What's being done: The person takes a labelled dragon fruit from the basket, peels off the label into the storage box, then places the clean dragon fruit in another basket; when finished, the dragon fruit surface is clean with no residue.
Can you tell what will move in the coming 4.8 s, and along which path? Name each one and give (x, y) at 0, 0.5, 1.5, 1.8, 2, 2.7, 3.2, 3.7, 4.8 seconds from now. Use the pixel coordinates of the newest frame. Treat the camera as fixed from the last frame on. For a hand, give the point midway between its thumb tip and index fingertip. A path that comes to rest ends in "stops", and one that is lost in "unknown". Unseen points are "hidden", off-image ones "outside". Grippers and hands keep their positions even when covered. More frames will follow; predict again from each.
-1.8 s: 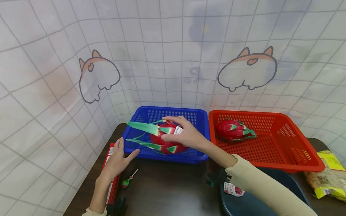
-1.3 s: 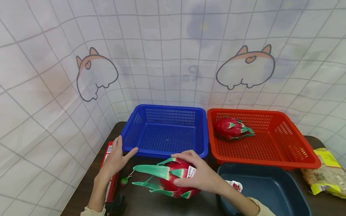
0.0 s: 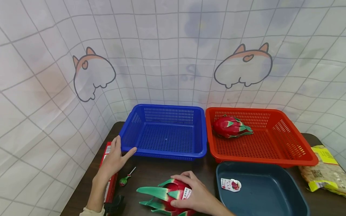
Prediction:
red dragon fruit with green leaves: (176, 197) (174, 200) (178, 197) (182, 200) stops
white and red fruit label: (187, 194) (185, 197) (191, 201) stops
left hand: (128, 140) (128, 140) (177, 175) (186, 192) (187, 193) stops
right hand: (170, 184) (172, 189) (188, 191) (192, 192) (192, 193) (190, 194) (189, 191) (190, 189) (192, 191)

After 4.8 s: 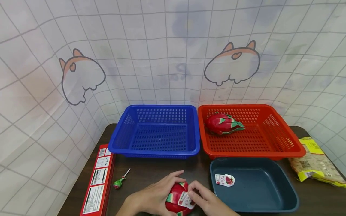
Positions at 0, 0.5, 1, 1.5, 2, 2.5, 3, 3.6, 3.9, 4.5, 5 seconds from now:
white and red fruit label: (187, 200) (192, 199) (191, 200) (206, 187) (239, 167) (245, 179) (244, 180) (245, 181) stops
right hand: (187, 189) (188, 187) (188, 187) (203, 176) (235, 157) (239, 171) (239, 173) (240, 179) (240, 181) (244, 181) (250, 181)

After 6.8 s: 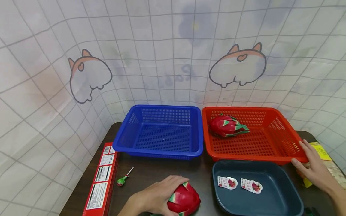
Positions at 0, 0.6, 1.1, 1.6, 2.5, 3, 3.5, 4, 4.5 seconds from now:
red dragon fruit with green leaves: (183, 199) (182, 199) (183, 199) (183, 200) (183, 200) (184, 199) (183, 195) (217, 140) (249, 130)
left hand: (185, 194) (185, 193) (185, 194) (186, 195) (187, 195) (188, 195) (186, 190) (217, 142) (248, 131)

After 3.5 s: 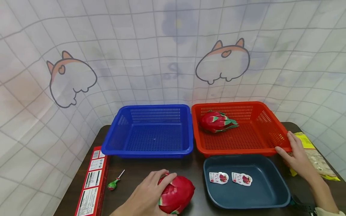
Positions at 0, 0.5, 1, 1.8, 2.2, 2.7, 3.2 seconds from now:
red dragon fruit with green leaves: (175, 194) (205, 137) (237, 126) (243, 132) (241, 131) (237, 137) (237, 139)
left hand: (178, 189) (205, 139) (236, 126) (245, 130) (244, 130) (239, 135) (240, 138)

